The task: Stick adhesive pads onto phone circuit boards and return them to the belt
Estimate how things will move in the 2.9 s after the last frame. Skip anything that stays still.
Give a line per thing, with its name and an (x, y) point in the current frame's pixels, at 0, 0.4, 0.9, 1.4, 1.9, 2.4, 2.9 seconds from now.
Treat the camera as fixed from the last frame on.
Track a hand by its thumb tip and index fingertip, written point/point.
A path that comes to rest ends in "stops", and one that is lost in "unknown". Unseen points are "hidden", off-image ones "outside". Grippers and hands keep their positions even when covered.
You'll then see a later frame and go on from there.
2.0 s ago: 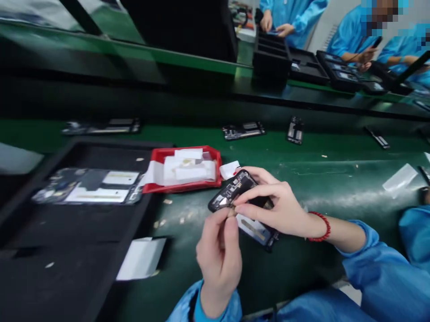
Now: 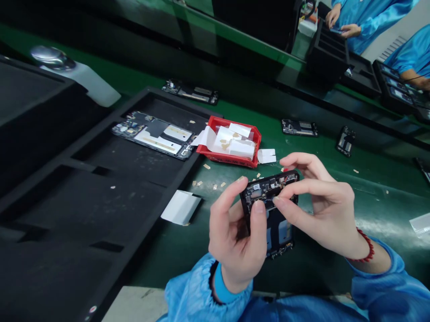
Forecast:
left hand: (257, 201)/(244, 176) (258, 200)/(243, 177) (265, 197)/(250, 179) (262, 194)/(249, 179) (258, 195)/(246, 180) (258, 197)/(246, 179) (260, 192)/(245, 176)
right hand: (274, 197)/(279, 210) (273, 197)/(279, 210) (272, 196)/(279, 209) (278, 199)/(274, 206) (275, 200)/(275, 203) (268, 194)/(273, 195) (271, 196)/(278, 194)

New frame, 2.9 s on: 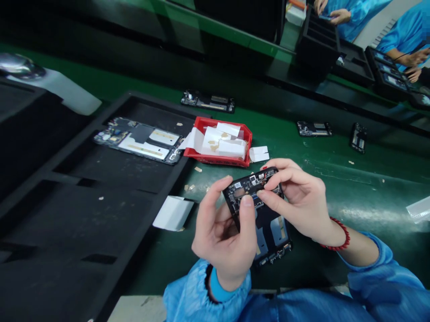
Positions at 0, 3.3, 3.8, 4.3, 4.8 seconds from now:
black phone frame with circuit board: (261, 216) (336, 136) stops
black phone frame with circuit board: (314, 129) (257, 247) (249, 251) (277, 249) (277, 242)
left hand: (247, 195)/(230, 179) (210, 217)/(209, 190) (210, 216)/(202, 183) (254, 229)/(231, 207) (253, 235)/(222, 213)
right hand: (258, 198)/(264, 195) (232, 109)/(233, 114) (246, 136)/(243, 144) (275, 230)/(284, 245) (277, 223)/(284, 244)

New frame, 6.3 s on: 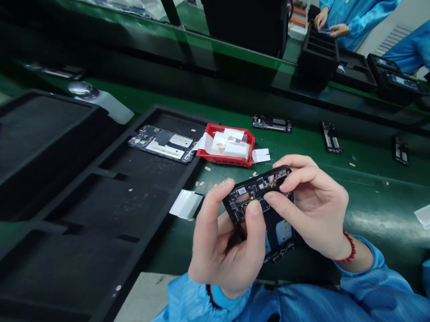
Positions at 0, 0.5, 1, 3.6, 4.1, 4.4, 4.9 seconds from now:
black phone frame with circuit board: (263, 213) (264, 209) (327, 130) (349, 141) stops
black phone frame with circuit board: (272, 123) (272, 123) (272, 123) (301, 206) (272, 211) (259, 216) (262, 213)
left hand: (252, 197)/(232, 178) (249, 184)/(234, 166) (244, 174)/(239, 159) (256, 185)/(240, 174) (255, 188)/(246, 166) (245, 184)/(235, 166) (254, 192)/(239, 173)
right hand: (264, 195)/(279, 198) (280, 219)/(290, 180) (318, 116)/(321, 112) (280, 142)/(278, 152) (226, 131)/(226, 133) (253, 130)/(252, 134) (265, 191)/(266, 196)

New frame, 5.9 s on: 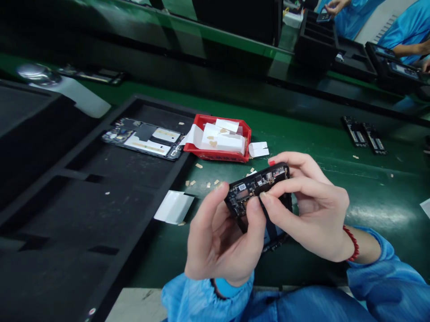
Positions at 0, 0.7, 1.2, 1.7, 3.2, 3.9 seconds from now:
black phone frame with circuit board: (261, 206) (259, 207) (267, 200) (267, 197) (285, 201) (287, 210)
curled white adhesive backing strip: (314, 211) (314, 211) (314, 211) (307, 216) (309, 233) (310, 235)
left hand: (252, 194)/(227, 180) (248, 192)/(220, 176) (264, 176)/(234, 144) (263, 180)/(267, 168) (296, 201)/(298, 200) (280, 188)/(270, 158)
right hand: (263, 197)/(267, 208) (262, 194)/(275, 197) (313, 158)/(306, 155) (306, 211)/(299, 213) (313, 202)/(308, 207) (305, 223)/(313, 223)

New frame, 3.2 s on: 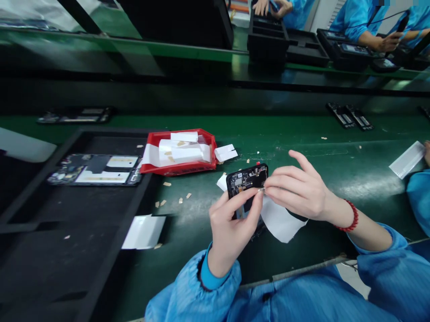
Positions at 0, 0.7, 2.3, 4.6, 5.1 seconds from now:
black phone frame with circuit board: (247, 197) (251, 205) (242, 191) (242, 185) (294, 120)
left hand: (258, 193)/(261, 192) (240, 186)/(227, 159) (238, 198)/(257, 170) (216, 178)/(221, 166) (204, 185)/(230, 181)
right hand: (270, 191)/(269, 197) (249, 212)/(256, 210) (236, 200)/(253, 210) (252, 180)/(248, 158) (242, 97)/(244, 92)

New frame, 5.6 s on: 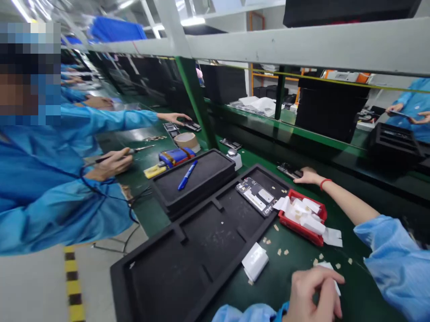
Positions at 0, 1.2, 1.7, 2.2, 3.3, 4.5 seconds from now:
black phone frame with circuit board: (290, 171) outside outside outside outside (355, 314)
left hand: (330, 277)/(343, 287) (366, 314)/outside (357, 307)/(367, 307) (329, 271)/(339, 279) (327, 268)/(318, 245) (338, 296)/(327, 272)
right hand: (294, 170)/(295, 167) outside (374, 302)/(372, 308) (349, 269)/(351, 282) (313, 197)/(314, 204) (353, 298)/(358, 315)

